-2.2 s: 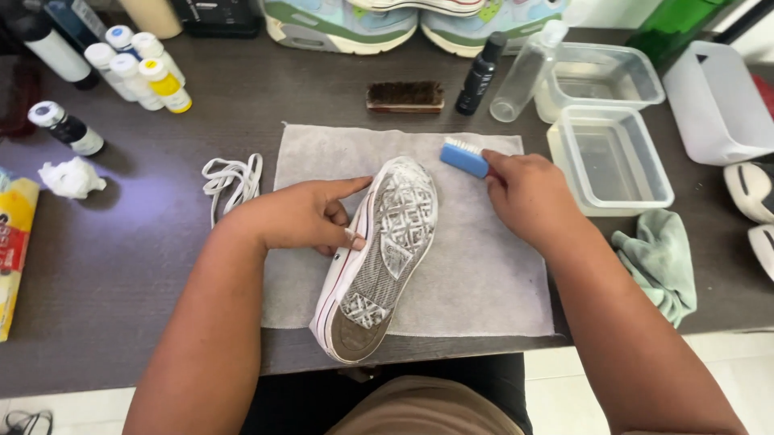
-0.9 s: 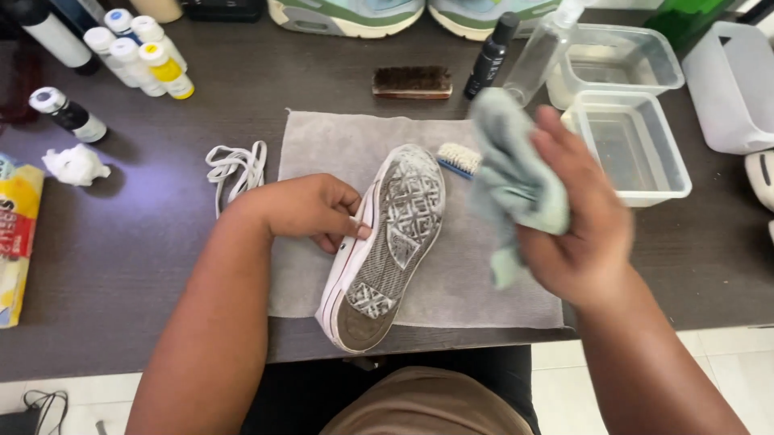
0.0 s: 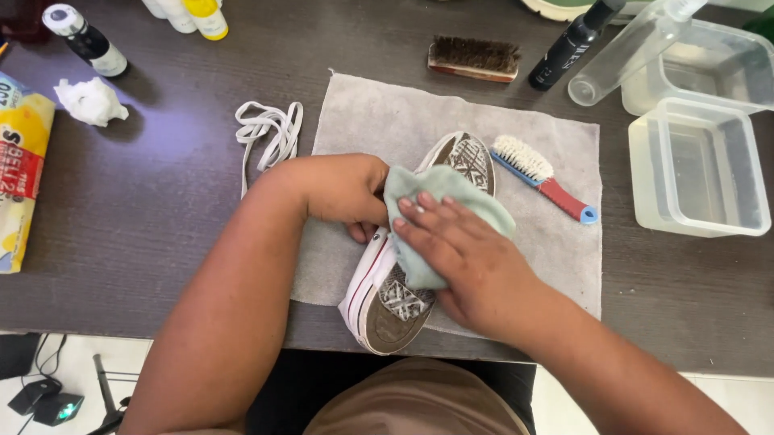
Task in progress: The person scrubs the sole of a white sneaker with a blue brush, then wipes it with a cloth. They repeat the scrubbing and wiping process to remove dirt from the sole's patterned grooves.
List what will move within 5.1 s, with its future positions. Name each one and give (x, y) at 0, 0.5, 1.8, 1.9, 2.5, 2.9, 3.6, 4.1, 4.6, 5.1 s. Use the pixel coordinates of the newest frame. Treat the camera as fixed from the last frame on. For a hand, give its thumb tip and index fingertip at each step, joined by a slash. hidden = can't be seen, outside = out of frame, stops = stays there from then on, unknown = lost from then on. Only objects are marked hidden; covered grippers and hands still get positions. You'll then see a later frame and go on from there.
white sneaker with brown sole: (409, 263) (424, 242) (424, 238) (422, 239) (413, 246) (417, 237) (415, 243) (414, 244) (411, 246) (419, 242)
pale green cloth: (440, 211) (435, 254) (390, 327) (437, 317) (456, 161) (426, 250) (473, 161) (455, 252) (461, 215) (517, 277)
left hand: (392, 226)/(398, 224) (388, 225)/(394, 229) (407, 228)/(388, 221) (407, 227)/(383, 220) (405, 227)/(394, 224) (392, 224)/(395, 225) (401, 224)/(392, 222) stops
right hand: (439, 265)/(395, 225) (424, 315)/(395, 272) (420, 361)/(389, 323) (459, 335)/(435, 281) (467, 188)/(439, 129) (426, 300)/(390, 260) (486, 190)/(464, 137) (452, 316)/(438, 261) (468, 261)/(466, 190) (520, 257)/(508, 189)

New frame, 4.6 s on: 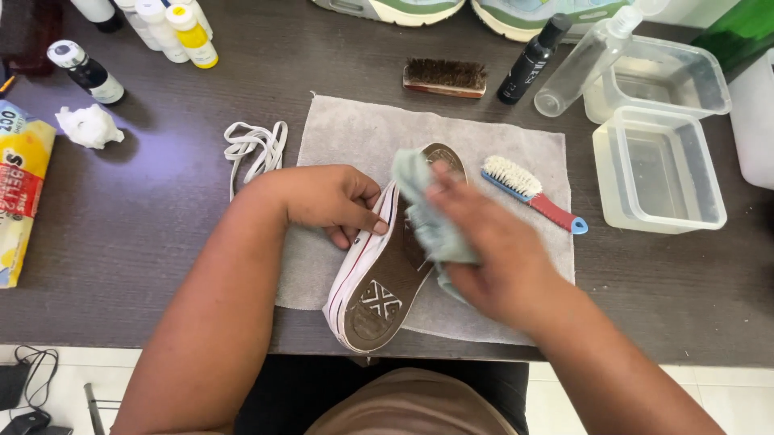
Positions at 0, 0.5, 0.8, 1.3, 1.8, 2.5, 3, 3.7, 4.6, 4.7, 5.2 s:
pale green cloth: (432, 215) (486, 271) (442, 221) (426, 283) (429, 266) (432, 274) (452, 225) (472, 206) (452, 188) (448, 200) (459, 183)
left hand: (384, 231)/(369, 228) (386, 230)/(371, 228) (385, 230)/(375, 229) (383, 231)/(375, 229) (383, 233)/(376, 232) (387, 234)/(370, 229) (381, 230)/(373, 230) (386, 231)/(379, 229) (384, 229)/(402, 165) stops
right hand: (444, 260)/(435, 192) (489, 253)/(476, 190) (444, 214)/(433, 178) (429, 287)/(405, 268) (423, 273)/(405, 259) (422, 284)/(415, 271) (450, 237)/(440, 222) (465, 186)/(461, 164) (439, 215)/(433, 182) (422, 243)/(405, 225) (455, 163)/(450, 135)

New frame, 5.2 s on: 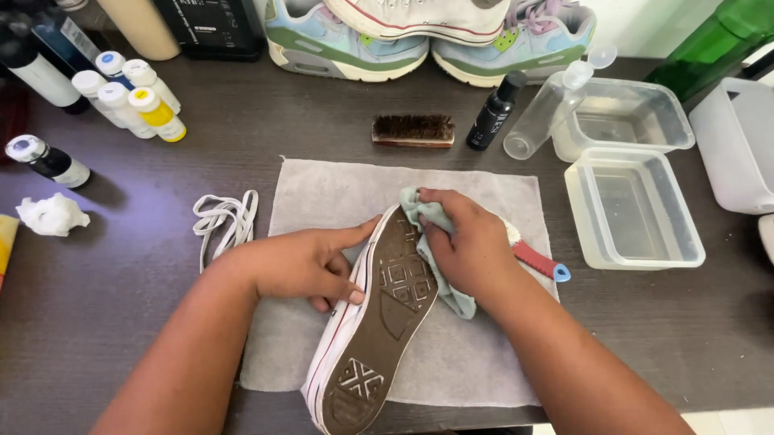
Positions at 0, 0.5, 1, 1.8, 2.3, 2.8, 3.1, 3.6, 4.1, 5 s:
white sneaker with brown sole: (376, 317) (370, 320) (377, 321) (371, 320) (370, 318) (369, 321) (375, 315) (376, 336) stops
pale green cloth: (435, 242) (416, 257) (428, 244) (418, 266) (428, 244) (417, 278) (469, 292) (469, 307) (455, 296) (448, 301)
left hand: (362, 301)/(379, 226) (358, 306)/(386, 226) (361, 302)/(378, 228) (355, 297)/(388, 221) (361, 302)/(384, 223) (358, 301)/(383, 221) (357, 301)/(375, 229) (422, 278)/(429, 255) (422, 269)/(421, 255) (430, 272)/(418, 261)
right hand: (430, 222)/(422, 195) (396, 309)/(377, 286) (426, 239)/(417, 212) (390, 325)/(371, 298) (412, 275)/(400, 248) (401, 330)/(386, 314) (487, 234)/(478, 213) (477, 252)/(469, 236) (434, 285)/(450, 259) (436, 329)/(454, 256)

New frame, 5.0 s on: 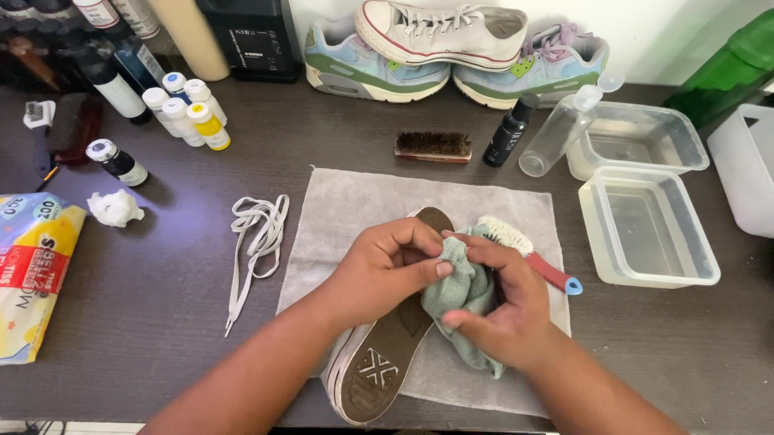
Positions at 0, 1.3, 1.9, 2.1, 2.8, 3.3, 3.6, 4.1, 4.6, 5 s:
pale green cloth: (462, 296) (448, 310) (446, 313) (444, 311) (442, 308) (443, 313) (457, 308) (456, 313) (450, 307) (459, 310)
left hand: (446, 270)/(435, 259) (402, 243)/(394, 232) (405, 244)/(396, 248) stops
right hand: (449, 320)/(469, 254) (431, 274)/(426, 257) (427, 275)/(426, 261) (428, 275)/(428, 261) (432, 280)/(427, 268) (420, 296)/(420, 288) (436, 282)/(434, 268) (438, 284)/(436, 273) (433, 282)/(431, 271) (440, 267)/(437, 258)

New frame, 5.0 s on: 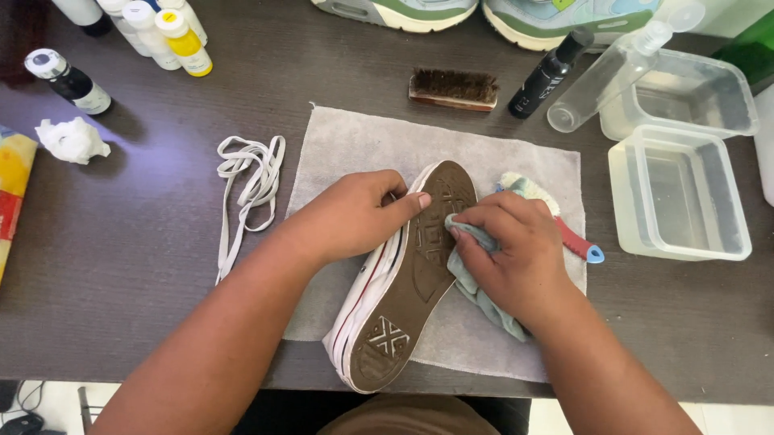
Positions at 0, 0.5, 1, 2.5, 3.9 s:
right hand: (458, 227)/(456, 217) (450, 235)/(446, 224) (475, 204)/(471, 196) (475, 198)/(470, 192) (458, 258)/(461, 256)

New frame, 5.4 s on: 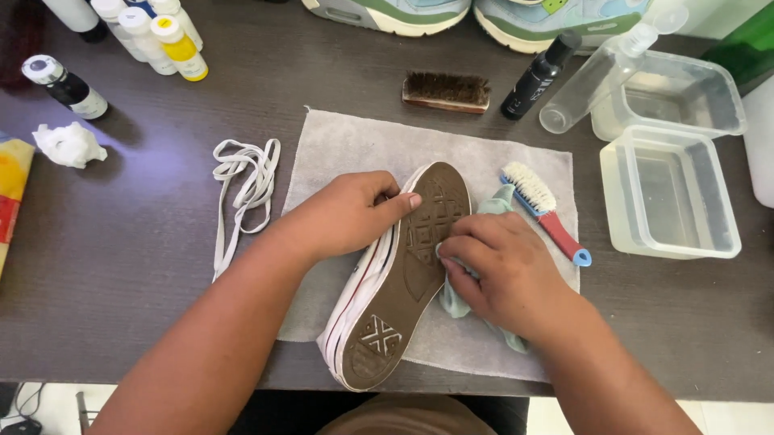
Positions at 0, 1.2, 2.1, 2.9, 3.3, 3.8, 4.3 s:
right hand: (443, 260)/(443, 251) (455, 263)/(458, 257) (452, 262)/(455, 257) (457, 250)/(463, 247) (454, 263)/(459, 259) (452, 251)/(454, 245) (435, 256)/(439, 254)

